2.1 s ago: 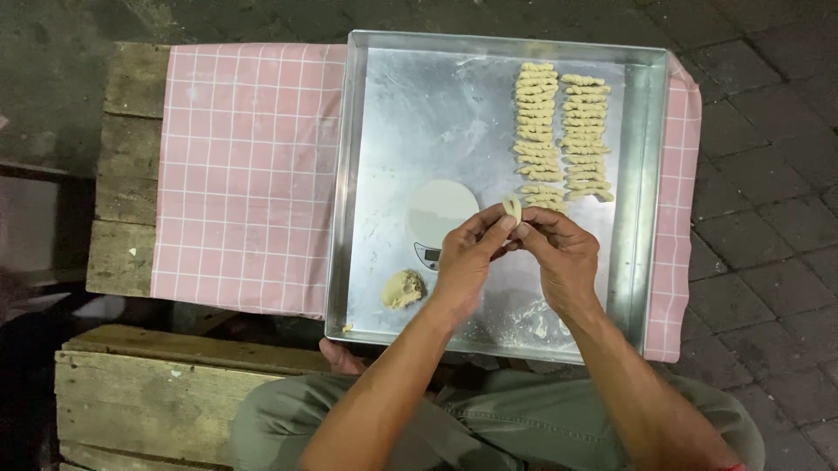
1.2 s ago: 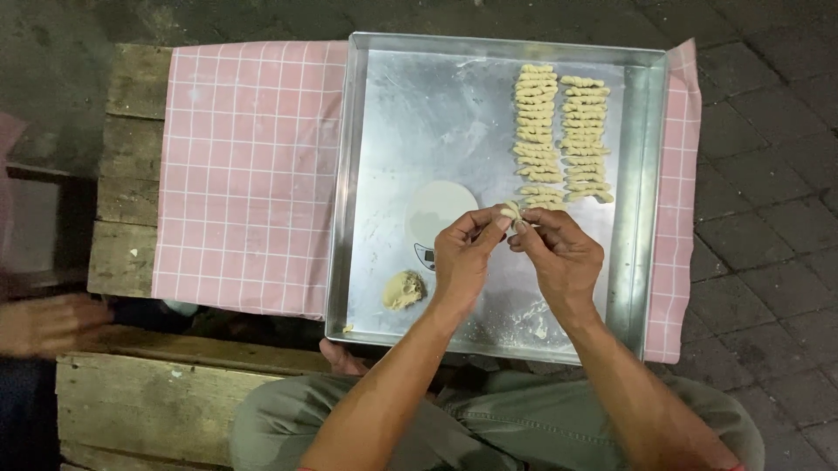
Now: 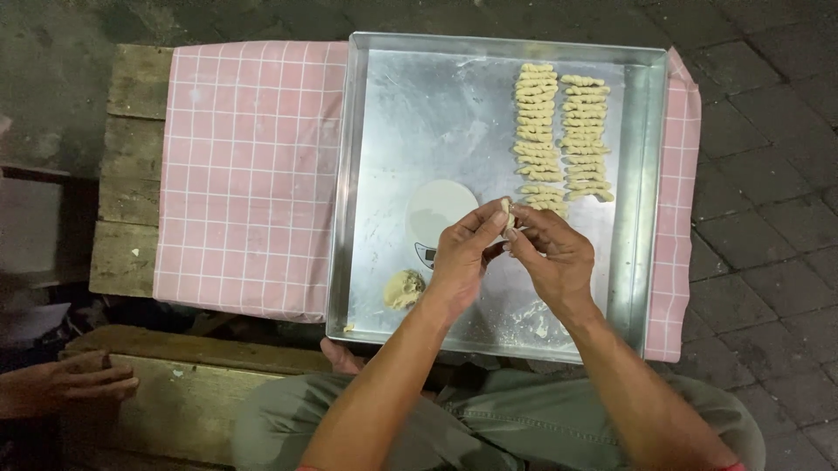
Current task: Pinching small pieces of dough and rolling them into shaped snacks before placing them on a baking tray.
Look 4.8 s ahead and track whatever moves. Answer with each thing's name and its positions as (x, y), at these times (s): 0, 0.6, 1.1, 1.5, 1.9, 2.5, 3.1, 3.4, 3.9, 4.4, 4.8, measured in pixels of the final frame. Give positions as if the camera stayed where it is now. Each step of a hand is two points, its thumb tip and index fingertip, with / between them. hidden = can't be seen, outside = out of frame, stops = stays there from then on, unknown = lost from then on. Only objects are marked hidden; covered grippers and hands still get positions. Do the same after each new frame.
twisted dough stick: (508, 218) (508, 220) (515, 215) (516, 210) (588, 194) (585, 209) (590, 208) (579, 192) stops
large dough lump: (403, 289) (403, 289) (403, 289) (403, 289) (403, 289) (403, 289) (403, 289) (403, 289) (403, 289) (422, 283) (460, 308)
left hand: (508, 217)/(506, 202) (504, 213)/(499, 205) (496, 214)/(492, 201) (496, 216)/(493, 201) (490, 216)/(483, 200) (492, 216)/(492, 208) (493, 214)/(496, 206) (482, 216)/(481, 207) (413, 260)/(396, 236) (421, 280)/(402, 249) (465, 289)/(456, 252)
right hand: (509, 232)/(515, 208) (509, 235)/(512, 209) (522, 225)/(533, 207) (529, 219)/(538, 202) (598, 203)/(606, 188) (610, 219)/(608, 205) (580, 231)/(577, 214) (575, 234)/(574, 218) (542, 226)/(541, 213) (459, 278)/(460, 248) (469, 279)/(472, 264)

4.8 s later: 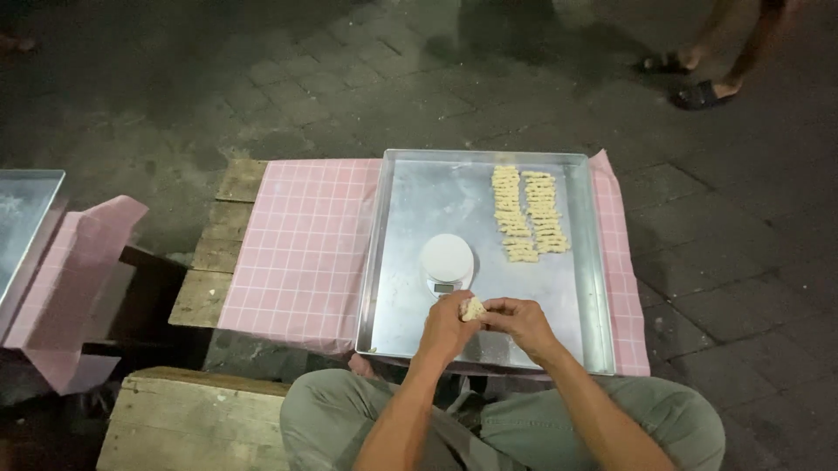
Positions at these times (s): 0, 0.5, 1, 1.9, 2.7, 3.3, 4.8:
large dough lump: (470, 309) (463, 298) (405, 309) stops
small dough piece: hidden (505, 301) (487, 281) (466, 263) (489, 275) (496, 280) (496, 273)
left hand: (477, 320)/(469, 295) (479, 300)/(464, 279) (474, 294)/(466, 268) (461, 268)/(459, 261) (488, 277)/(486, 269) (484, 276)/(488, 277) (488, 269)/(495, 273)
right hand: (480, 316)/(482, 308) (508, 295)/(507, 291) (491, 286)/(498, 276) (487, 278)/(491, 270) (495, 276)/(495, 275) (493, 286)/(497, 272) (496, 279)/(500, 267)

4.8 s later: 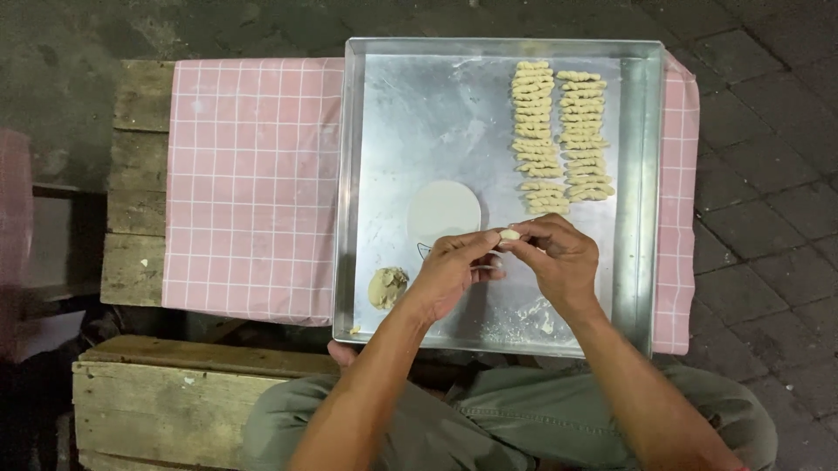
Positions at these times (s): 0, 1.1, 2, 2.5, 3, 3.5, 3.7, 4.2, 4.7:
small dough piece: (509, 235) (501, 244) (507, 236) (504, 244) (506, 241) (495, 240) (489, 237) hidden hidden
left hand: (498, 233)/(507, 234) (492, 232)/(500, 242) (500, 235)/(504, 231) (496, 233)/(505, 239) (494, 238)/(496, 235) (513, 244)/(507, 240) (505, 240)/(507, 236) (515, 279)/(542, 290) (482, 226)/(514, 205)
right hand: (508, 243)/(514, 226) (503, 254)/(508, 231) (508, 247)/(514, 224) (506, 255)/(509, 229) (512, 250)/(515, 231) (504, 249)/(506, 240) (499, 272)/(517, 212) (538, 292)/(539, 205) (475, 344)/(475, 240)

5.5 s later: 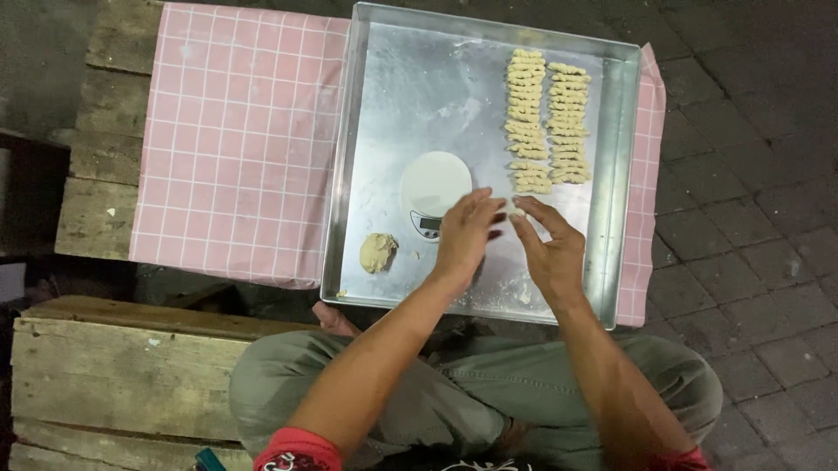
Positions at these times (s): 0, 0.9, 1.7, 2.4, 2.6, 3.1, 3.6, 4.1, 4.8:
small dough piece: (513, 208) hidden hidden hidden (469, 256) hidden hidden hidden hidden
white digital kitchen scale: (435, 194) (421, 180) (409, 177) (408, 177) (408, 177) (397, 173) stops
left hand: (495, 199)/(491, 191) (446, 205)/(459, 173) (445, 187)/(452, 167) (440, 184)/(444, 164) (439, 187)/(437, 159) (514, 242)/(486, 193) (511, 171)/(475, 130) (510, 186)/(470, 149) (516, 205)/(486, 167)
right hand: (513, 216)/(516, 204) (478, 249)/(485, 215) (466, 190)/(479, 154) (459, 229)/(470, 185) (496, 216)/(513, 187) (608, 198)/(654, 199) (606, 198)/(644, 202) (613, 198)/(647, 203) (606, 195)/(639, 203)

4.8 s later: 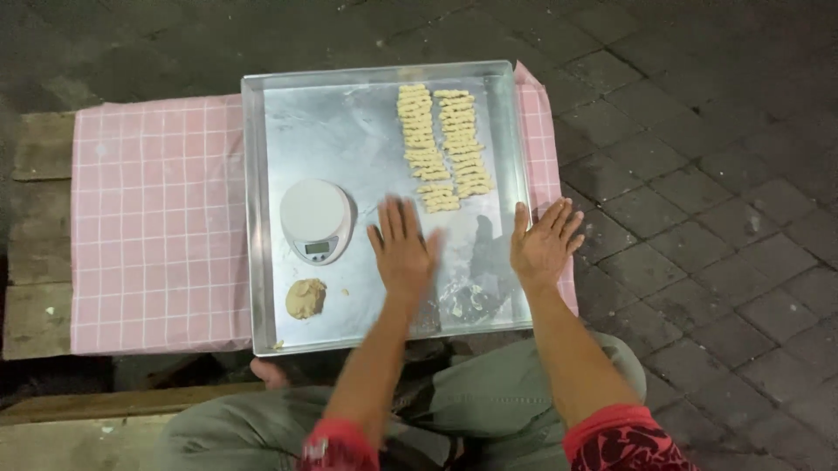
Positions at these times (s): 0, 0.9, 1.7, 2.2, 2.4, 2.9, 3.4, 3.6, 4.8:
small dough piece: hidden (370, 217) (377, 224) (384, 228) (389, 227) (378, 222) (382, 216) (380, 219) (376, 213)
left hand: (442, 231)/(406, 202) (320, 46)/(255, 25) (393, 214)/(389, 209) (407, 246)/(396, 234) (392, 241)/(405, 255) (395, 234)/(397, 229) (397, 227)/(385, 232) (397, 230)/(398, 230) (388, 226)/(384, 214)
right hand: (521, 204)/(560, 203) (525, 212)/(568, 205) (428, 236)/(429, 227) (415, 227)/(417, 223) (422, 223)/(424, 220) (409, 231)/(414, 226) (404, 239)/(410, 228) (403, 239)/(410, 225) (405, 232)/(404, 219)

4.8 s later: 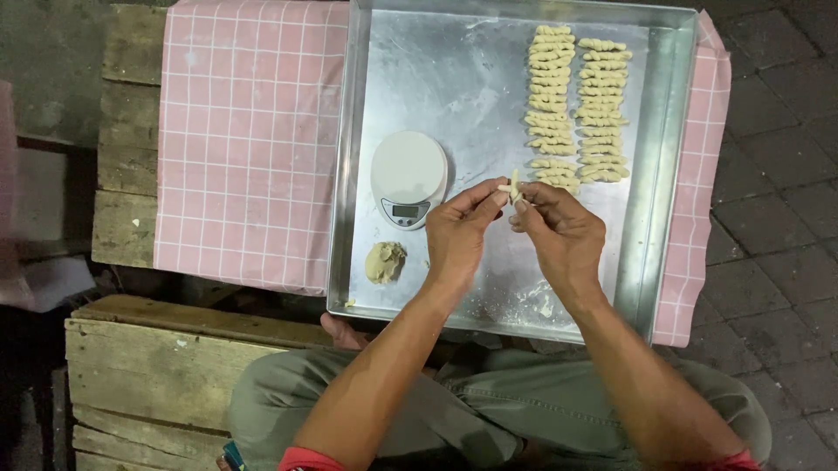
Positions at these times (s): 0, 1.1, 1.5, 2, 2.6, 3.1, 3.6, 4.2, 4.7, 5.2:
small dough piece: (512, 190) (505, 197) (512, 194) (520, 187) (604, 168) (569, 167) (496, 109) (499, 93) (492, 58) (494, 55)
left hand: (504, 196)/(500, 179) (494, 189)/(492, 173) (490, 186)/(486, 177) (504, 194)/(497, 183) (495, 197)/(496, 185) (470, 176)/(474, 175) (463, 170)/(470, 158) (460, 166)/(463, 153) (461, 164)/(465, 152) (456, 162)/(445, 138)
right hand: (520, 206)/(522, 190) (514, 207)/(517, 188) (527, 200)/(534, 186) (530, 197)/(541, 181) (617, 175)/(625, 158) (578, 175)/(587, 157) (516, 116)/(516, 99) (501, 105)/(505, 85) (502, 61)/(497, 49) (512, 67)/(510, 44)

